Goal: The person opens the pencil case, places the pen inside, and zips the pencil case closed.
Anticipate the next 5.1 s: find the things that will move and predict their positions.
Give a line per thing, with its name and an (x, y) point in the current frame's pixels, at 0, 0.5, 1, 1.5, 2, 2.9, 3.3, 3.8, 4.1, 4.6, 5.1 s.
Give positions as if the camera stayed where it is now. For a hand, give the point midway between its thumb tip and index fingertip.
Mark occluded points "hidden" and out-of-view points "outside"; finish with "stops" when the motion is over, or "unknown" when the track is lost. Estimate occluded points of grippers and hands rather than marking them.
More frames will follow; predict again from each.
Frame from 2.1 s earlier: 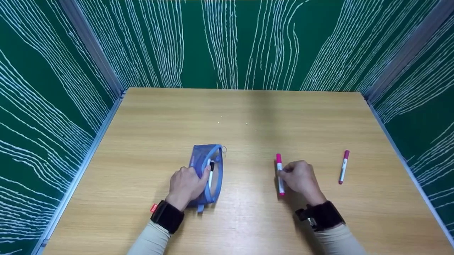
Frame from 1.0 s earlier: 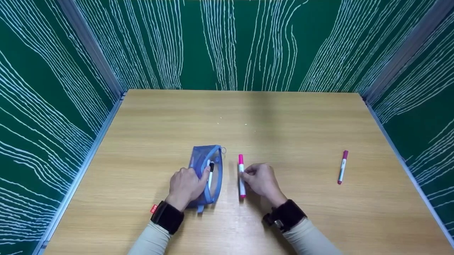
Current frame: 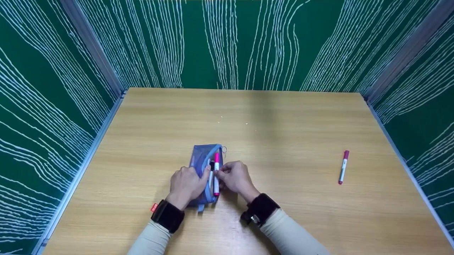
white marker with bright pink cap: (216, 174) (209, 177) stops
right hand: (225, 172) (220, 172) (223, 172) (238, 168) (251, 165) (284, 162) (305, 160) (325, 161) (341, 162) (356, 168) (355, 173)

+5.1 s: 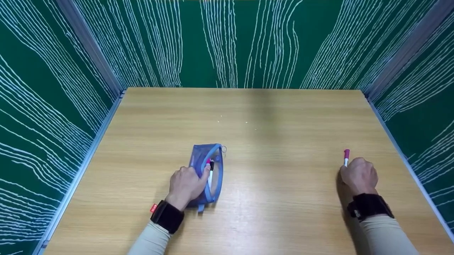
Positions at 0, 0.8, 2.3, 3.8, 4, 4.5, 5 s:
white marker with dark magenta cap: (345, 166) (322, 164) (263, 170) (221, 176) (218, 175) (216, 174) (211, 175)
right hand: (356, 171) (330, 166) (271, 171) (229, 177) (226, 176) (224, 174) (221, 176)

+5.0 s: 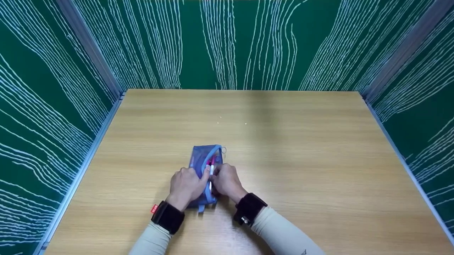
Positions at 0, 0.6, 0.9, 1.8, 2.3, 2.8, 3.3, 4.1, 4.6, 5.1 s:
left hand: (211, 174) (211, 174) (212, 174) (219, 178) (216, 156) (224, 144) (229, 142) (231, 147) stops
right hand: (220, 177) (224, 173) (231, 170) (245, 171) (247, 172) (247, 172) (245, 171) (240, 162) (237, 154) (234, 153)

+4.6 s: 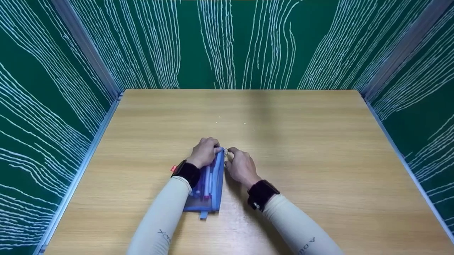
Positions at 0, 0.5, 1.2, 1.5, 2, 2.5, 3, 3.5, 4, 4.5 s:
right hand: (236, 154) (233, 153) (237, 154) (237, 155) (237, 155) (237, 156) (238, 157) (237, 160) (237, 162) (238, 164)

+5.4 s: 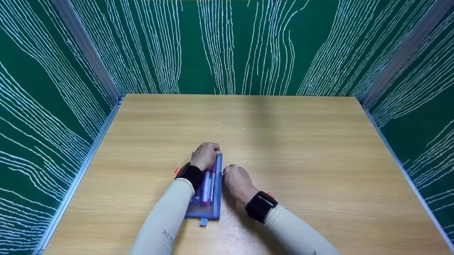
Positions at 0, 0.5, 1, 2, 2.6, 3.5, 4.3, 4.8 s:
right hand: (238, 174) (238, 176) (238, 179) (238, 185) (239, 187) (239, 191) (240, 195) (239, 198)

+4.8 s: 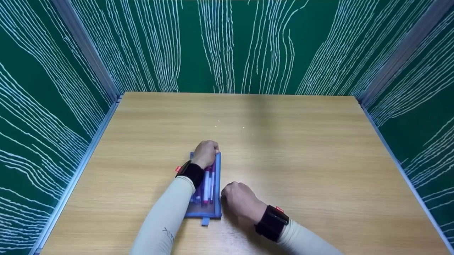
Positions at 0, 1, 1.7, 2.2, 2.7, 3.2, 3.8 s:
right hand: (238, 196) (240, 203) (240, 205) (240, 207) (239, 209) (239, 208) (238, 195)

